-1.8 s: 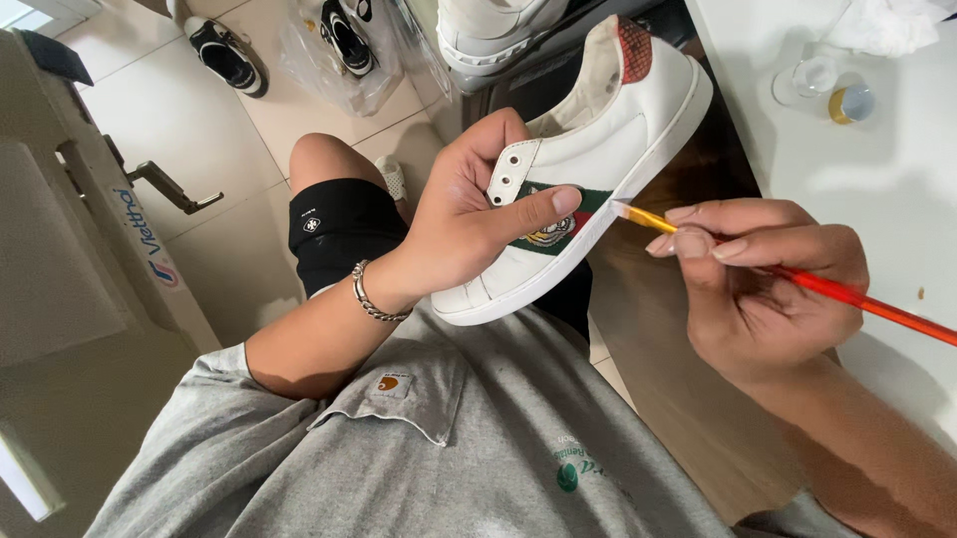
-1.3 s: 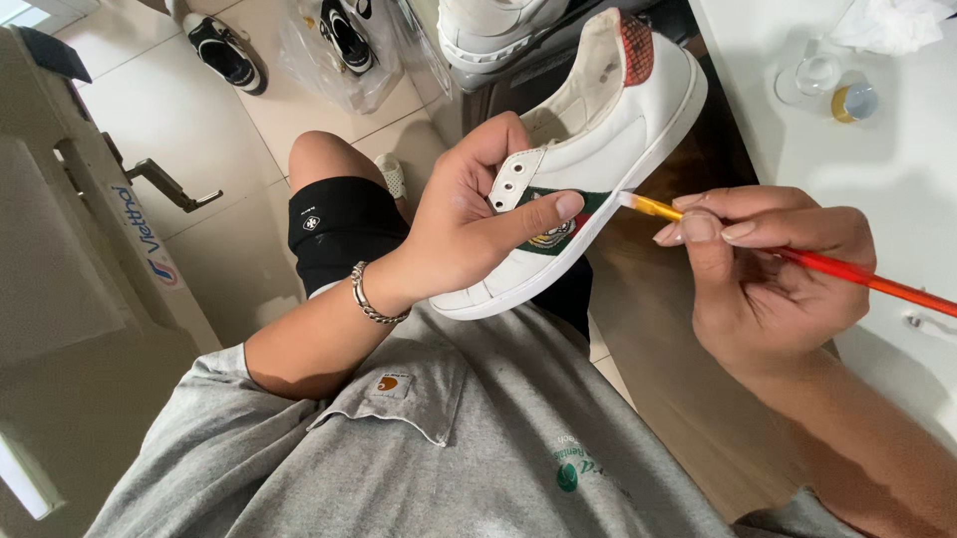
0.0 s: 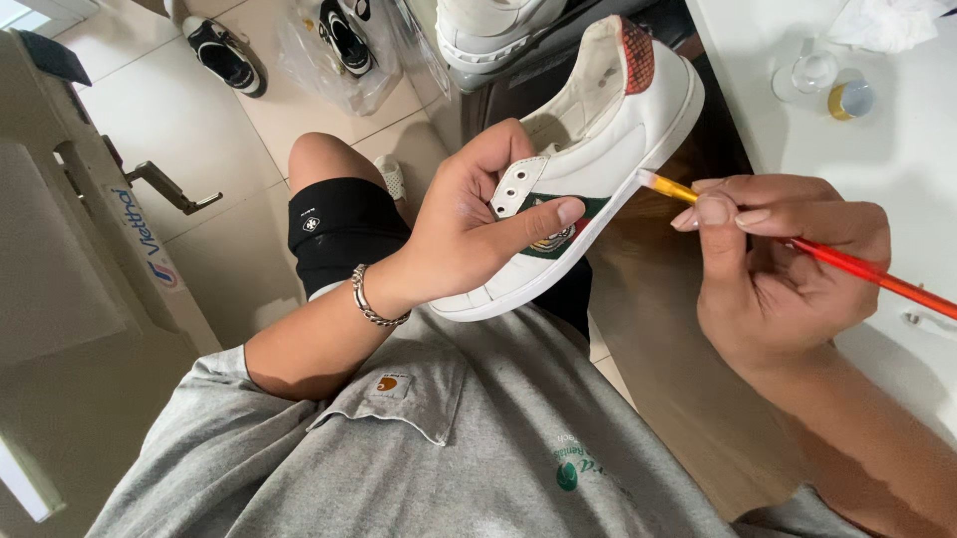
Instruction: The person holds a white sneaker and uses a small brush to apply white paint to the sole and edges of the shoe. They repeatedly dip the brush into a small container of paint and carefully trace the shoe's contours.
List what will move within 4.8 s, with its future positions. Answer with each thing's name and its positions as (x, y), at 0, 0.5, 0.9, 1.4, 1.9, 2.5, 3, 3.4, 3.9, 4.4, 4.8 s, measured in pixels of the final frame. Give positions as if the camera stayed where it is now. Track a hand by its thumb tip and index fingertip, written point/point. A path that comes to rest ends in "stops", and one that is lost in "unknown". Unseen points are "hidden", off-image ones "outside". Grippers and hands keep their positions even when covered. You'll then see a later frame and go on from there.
white sneaker with tiger patch and green-red stripe: (586, 181) (585, 183) (582, 181) (569, 157) (566, 170) (559, 172) (562, 174) (563, 176) (562, 174) (565, 175) (572, 177)
red and yellow paintbrush: (799, 245) (800, 253) (825, 253) outside outside outside (871, 248) (880, 265) (867, 277) (878, 271) (889, 270)
left hand: (576, 205)/(512, 196) (576, 208)/(514, 197) (576, 208)/(517, 197) (540, 157)/(503, 165) (533, 155)/(501, 166) (532, 157)/(498, 165) (539, 159)/(505, 169) (540, 160)/(502, 173) (540, 158)/(523, 162) (540, 157)/(524, 161) (551, 160)/(532, 166)
right hand: (716, 192)/(751, 220) (714, 201)/(747, 229) (719, 196)/(757, 217) outside outside outside (714, 196)/(748, 217) (720, 190)/(756, 214) (688, 216)/(722, 231) (713, 203)/(741, 221) (729, 196)/(759, 218)

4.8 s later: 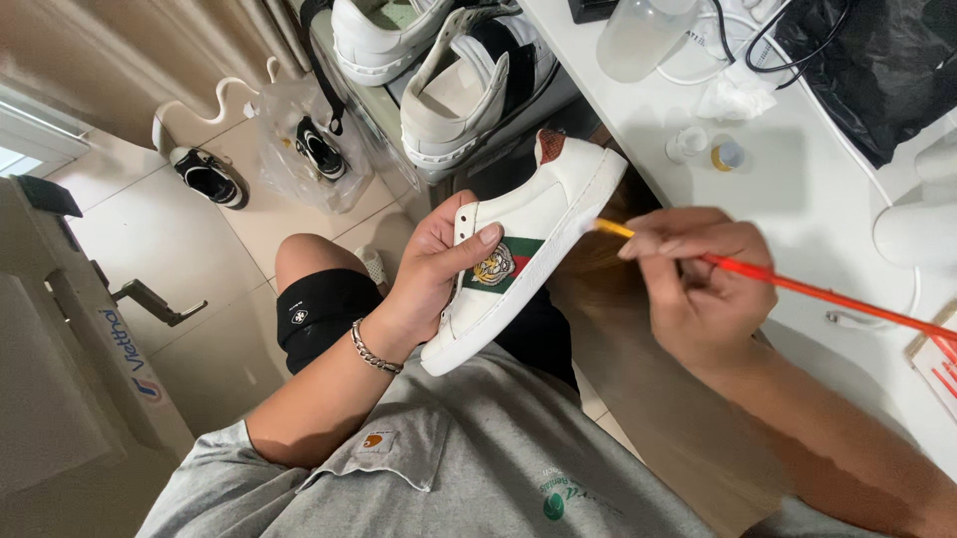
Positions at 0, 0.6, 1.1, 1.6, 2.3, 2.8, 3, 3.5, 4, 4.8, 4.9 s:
red and yellow paintbrush: (770, 276) (765, 291) (756, 289) (760, 274) (753, 284) (744, 305) (755, 288) (746, 300) (744, 288) (741, 291) (734, 305)
left hand: (502, 228)/(488, 234) (497, 226)/(473, 237) (497, 228)/(472, 240) (498, 234)/(470, 244) (499, 237)/(471, 248) (500, 239)/(474, 249) (500, 241)/(474, 250) (501, 243)/(473, 251) (502, 247)/(464, 253) stops
right hand: (644, 237)/(668, 251) (644, 250)/(674, 264) (630, 254)/(648, 262) (650, 226)/(665, 246) (643, 238)/(666, 250) (628, 271)/(656, 283) (649, 234)/(671, 252) (637, 264)/(660, 276) (644, 241)/(668, 257) (643, 245)/(667, 261) (631, 270)/(661, 281)

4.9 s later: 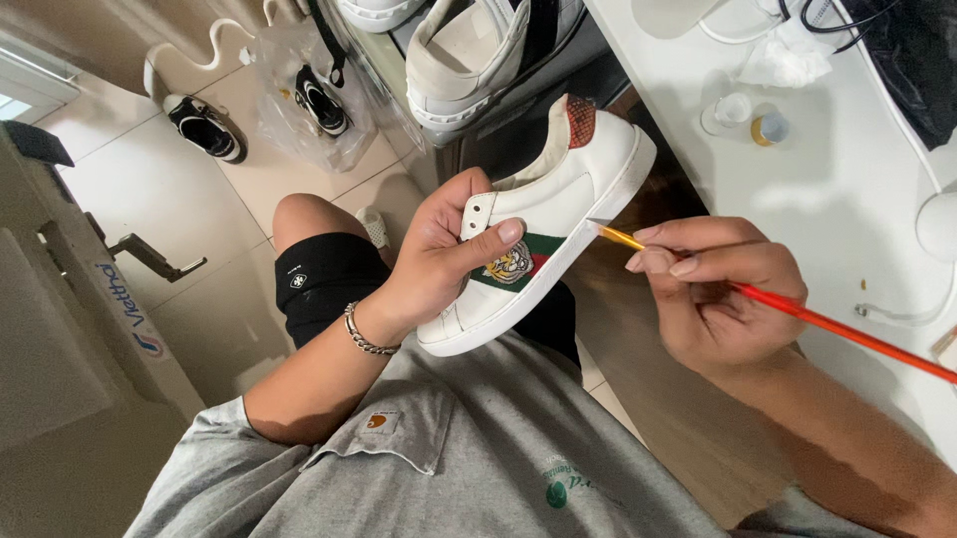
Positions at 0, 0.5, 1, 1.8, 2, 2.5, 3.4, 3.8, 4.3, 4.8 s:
white sneaker with tiger patch and green-red stripe: (543, 221) (544, 222) (545, 227) (543, 232) (543, 233) (544, 234) (545, 237) (532, 224) (503, 206) (503, 206)
red and yellow paintbrush: (775, 300) (787, 278) (788, 270) (789, 255) (777, 271) (789, 255) (796, 257) (827, 221) (906, 131) (910, 121)
left hand: (518, 227)/(479, 228) (520, 229)/(474, 231) (521, 241)/(476, 242) (522, 249)/(478, 250) (523, 248)/(481, 250) (524, 250)/(479, 253) (523, 254)/(480, 255) (514, 241)/(467, 236) (487, 215)/(446, 212) (486, 215)/(479, 206)
right hand: (659, 254)/(693, 269) (682, 220)/(710, 239) (696, 222)/(736, 243) (694, 208)/(728, 230) (681, 229)/(711, 246) (692, 208)/(732, 231) (705, 207)/(746, 230) (768, 181)/(817, 202) (903, 101)/outside (859, 90)/(905, 107)

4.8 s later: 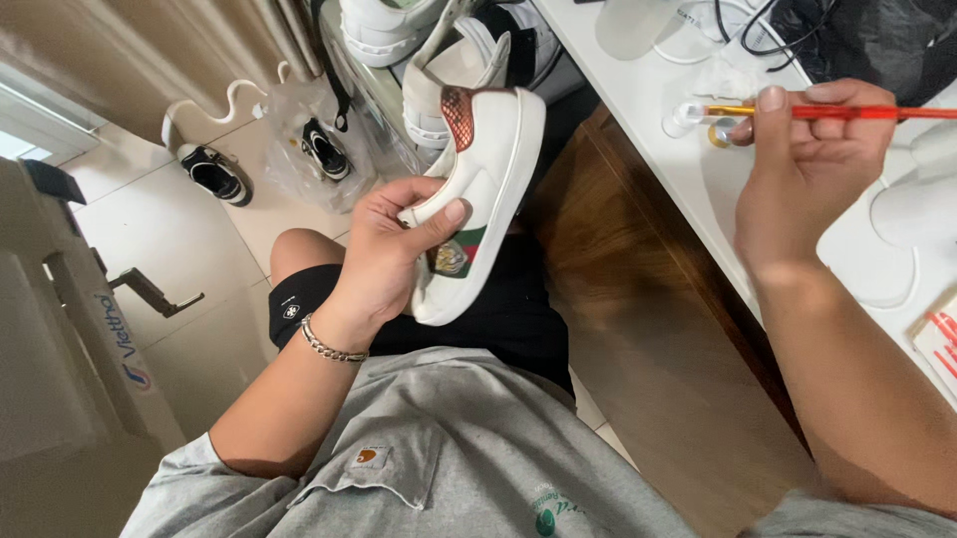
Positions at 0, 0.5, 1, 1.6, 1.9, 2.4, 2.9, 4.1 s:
white sneaker with tiger patch and green-red stripe: (478, 200) (495, 219) (503, 219) (505, 236) (505, 239) (503, 241) (503, 242) (505, 248)
red and yellow paintbrush: (822, 112) (833, 104) (829, 156) (731, 219) (724, 240) (729, 228) (715, 284) (698, 318)
left hand: (462, 207)/(456, 201) (478, 199)/(471, 211) (499, 189)/(488, 197) (506, 212)/(492, 218) (503, 213)/(491, 224) (500, 219)/(486, 227) (498, 218)/(487, 229) (504, 227)/(494, 234)
right hand: (777, 89)/(816, 101) (766, 85)/(801, 99) (757, 120)/(790, 143) (642, 197)/(676, 211) (632, 217)/(667, 236) (654, 195)/(686, 218) (619, 231)/(641, 249) (607, 291)/(612, 293)

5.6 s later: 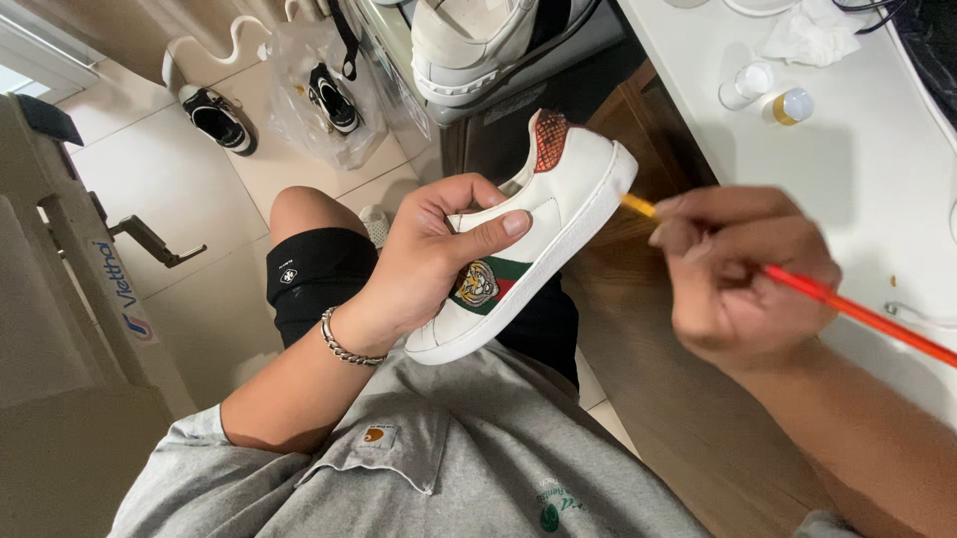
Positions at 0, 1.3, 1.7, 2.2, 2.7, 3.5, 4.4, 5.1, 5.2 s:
white sneaker with tiger patch and green-red stripe: (522, 239) (527, 223) (526, 224) (526, 228) (527, 228) (525, 225) (505, 215) (490, 192) (479, 195)
red and yellow paintbrush: (781, 276) (778, 252) (782, 243) (775, 256) (788, 232) (816, 209) outside (842, 202) (799, 254)
left hand: (523, 222)/(507, 227) (525, 233)/(495, 244) (525, 238)/(495, 248) (525, 242)/(498, 252) (524, 243)/(497, 254) (520, 242)/(493, 252) (506, 244)/(498, 241) (506, 199)/(474, 219) (506, 203)/(503, 196)
right hand: (678, 215)/(703, 256) (679, 210)/(729, 238) (692, 196)/(740, 227) (677, 211)/(718, 240) (701, 190)/(746, 219) (748, 166)/(801, 191) (885, 45)/(912, 71) (799, 159)/(838, 187) (733, 217)/(786, 241)

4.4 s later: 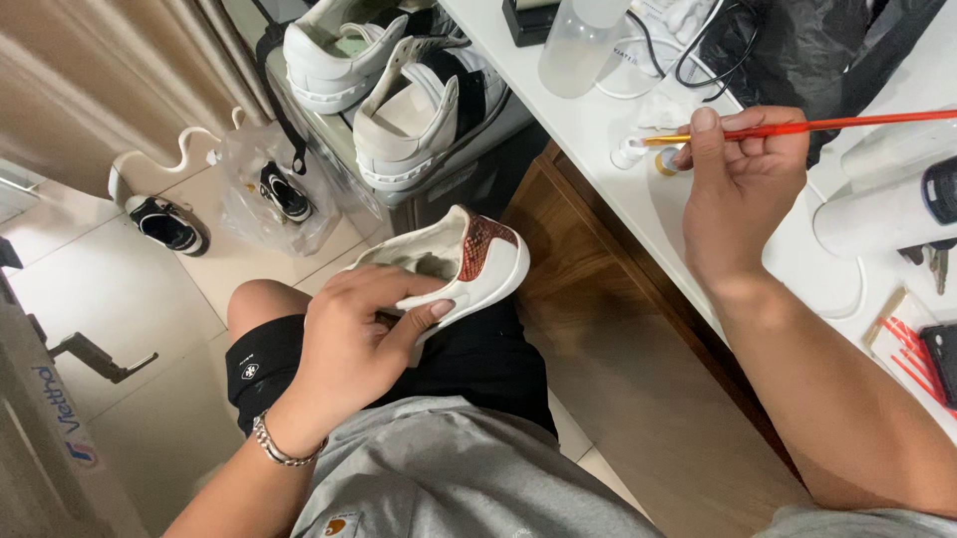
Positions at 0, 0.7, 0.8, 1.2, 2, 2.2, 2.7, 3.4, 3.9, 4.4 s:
white sneaker with tiger patch and green-red stripe: (446, 275) (428, 257) (418, 262) (417, 268) (415, 273) (416, 273) (415, 276) (409, 279) stops
red and yellow paintbrush: (792, 127) (699, 228) (678, 272) (656, 296) (661, 295) (664, 305) (664, 305) (661, 315) (660, 307) (661, 297)
left hand: (450, 301)/(444, 299) (442, 262)/(417, 283) (443, 265)/(440, 259) (460, 281)/(453, 275) (457, 288)/(452, 284) (458, 289)/(452, 286) (459, 290)/(456, 282) (457, 293)/(450, 292) (461, 295)/(456, 286) (463, 298)/(455, 289)
right hand: (707, 111)/(732, 127) (663, 200)/(693, 218) (625, 250)/(668, 264) (591, 278)/(632, 285) (585, 270)/(619, 287) (574, 280)/(610, 300) (579, 280)/(609, 300) (572, 291)/(605, 307) (572, 285)/(606, 302) (581, 271)/(616, 286)

